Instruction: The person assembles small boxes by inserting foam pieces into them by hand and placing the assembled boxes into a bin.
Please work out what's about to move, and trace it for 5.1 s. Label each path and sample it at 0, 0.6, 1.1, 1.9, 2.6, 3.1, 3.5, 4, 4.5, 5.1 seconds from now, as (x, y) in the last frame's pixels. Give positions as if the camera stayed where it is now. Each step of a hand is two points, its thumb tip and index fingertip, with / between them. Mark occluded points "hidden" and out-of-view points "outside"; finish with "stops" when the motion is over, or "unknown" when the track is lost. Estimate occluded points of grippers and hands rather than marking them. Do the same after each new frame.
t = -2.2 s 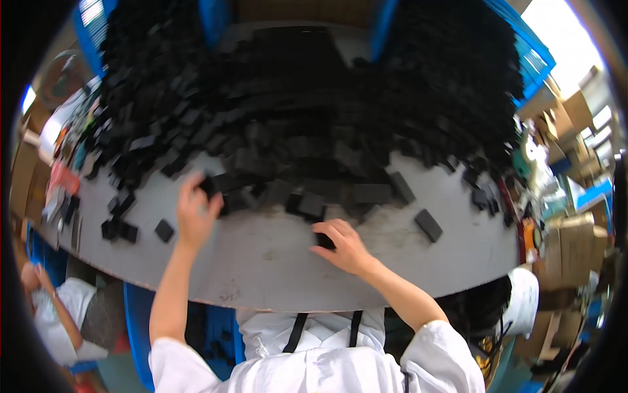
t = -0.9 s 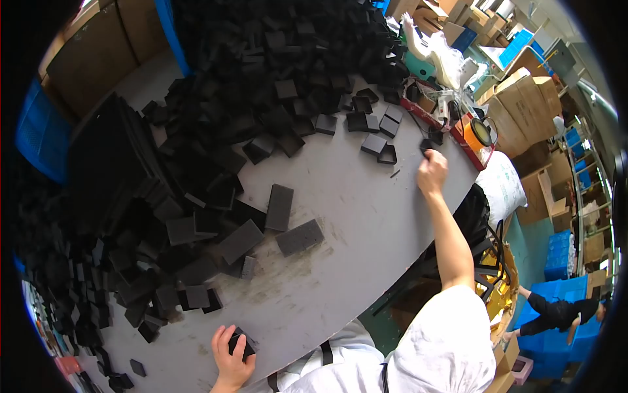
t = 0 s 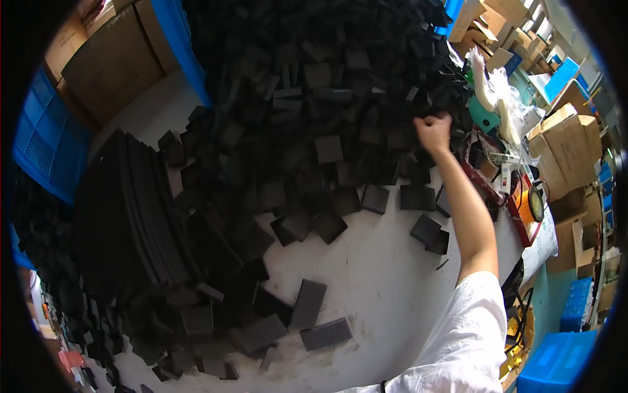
small black box lid: hidden (356, 245) outside outside outside outside outside hidden hidden hidden
small black box lid: hidden hidden hidden hidden hidden hidden hidden hidden (279, 360) outside
left hand: outside/(250, 392) outside outside outside outside outside outside outside outside outside
right hand: (406, 127)/(410, 130) (367, 211)/(364, 195) outside (264, 373)/(260, 369) outside outside (222, 391)/(207, 386) (228, 380)/(224, 372) (283, 363)/(275, 348) outside

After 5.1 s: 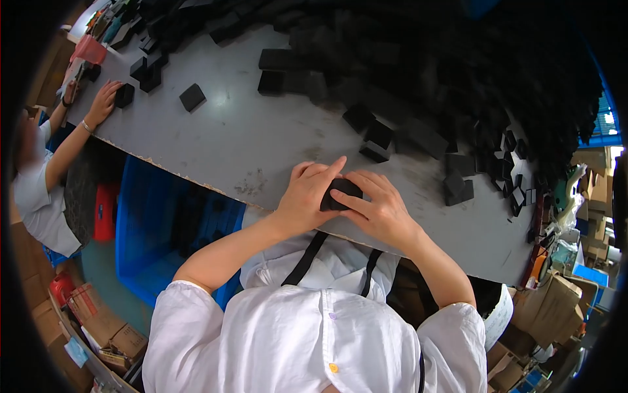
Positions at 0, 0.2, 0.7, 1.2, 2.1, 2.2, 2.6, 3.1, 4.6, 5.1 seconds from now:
small black box base: (150, 80) (150, 80) (154, 78) (337, 201) (339, 210) (337, 209) (338, 208) (338, 205) (343, 199) (345, 196)
small black box lid: hidden hidden hidden hidden (483, 127) (480, 137) (381, 200) hidden (401, 169) (374, 180)
left hand: (344, 209)/(347, 160) (343, 208)/(353, 167) (168, 77)/(158, 73) (330, 218)/(332, 205) (331, 222)/(344, 191) (331, 223)/(344, 190) (332, 221)/(347, 185) (333, 221)/(347, 181) (344, 219)/(363, 196) (343, 214)/(353, 180)
right hand: (347, 214)/(339, 193) (343, 214)/(337, 194) (427, 161)/(433, 145) (463, 136)/(473, 132) (469, 126)/(480, 116) (458, 141)/(471, 122) (377, 220)/(375, 192) (376, 164)/(391, 133) (402, 182)/(407, 158) (346, 205)/(351, 201)

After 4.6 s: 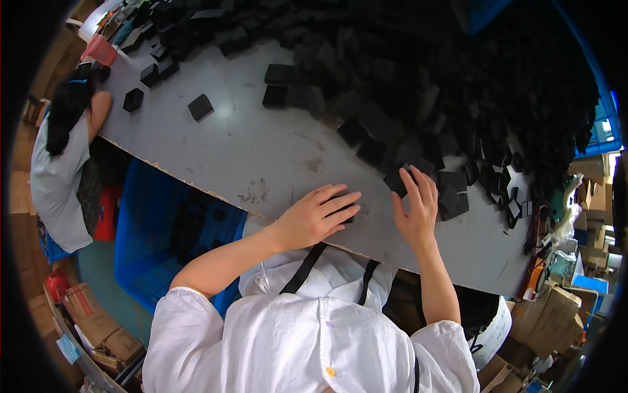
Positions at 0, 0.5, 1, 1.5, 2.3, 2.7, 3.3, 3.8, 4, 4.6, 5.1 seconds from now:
small black box base: (341, 210) (344, 208) (346, 205) (328, 205) (207, 245) hidden hidden hidden hidden hidden hidden
small black box lid: (397, 182) (371, 193) (369, 198) (346, 200) (216, 245) hidden hidden hidden hidden hidden hidden
small black box base: (132, 100) (132, 100) (132, 100) (132, 100) (132, 100) (181, 73) (312, 190) (319, 204) (334, 207) (338, 205) (333, 202)
black foam square: hidden hidden hidden hidden hidden (408, 161) (356, 169) (362, 185) (354, 199) hidden hidden
left hand: (342, 230)/(361, 208) (342, 225)/(351, 193) (343, 228)/(354, 195) (339, 222)/(339, 173) (215, 143)/(209, 101) (194, 78)/(183, 60) (317, 200)/(318, 159) (325, 208)/(340, 170) (340, 221)/(358, 178) (347, 219)/(358, 181) (339, 219)/(339, 175)
right hand: (398, 196)/(403, 172) (344, 216)/(349, 213) (376, 206)/(380, 187) (356, 217)/(349, 197) (402, 175)/(410, 148) (409, 167)/(409, 141) (377, 174)/(380, 163) (369, 175)/(371, 163) (353, 187)/(356, 183) (444, 148)/(456, 131) (442, 163)/(452, 138)

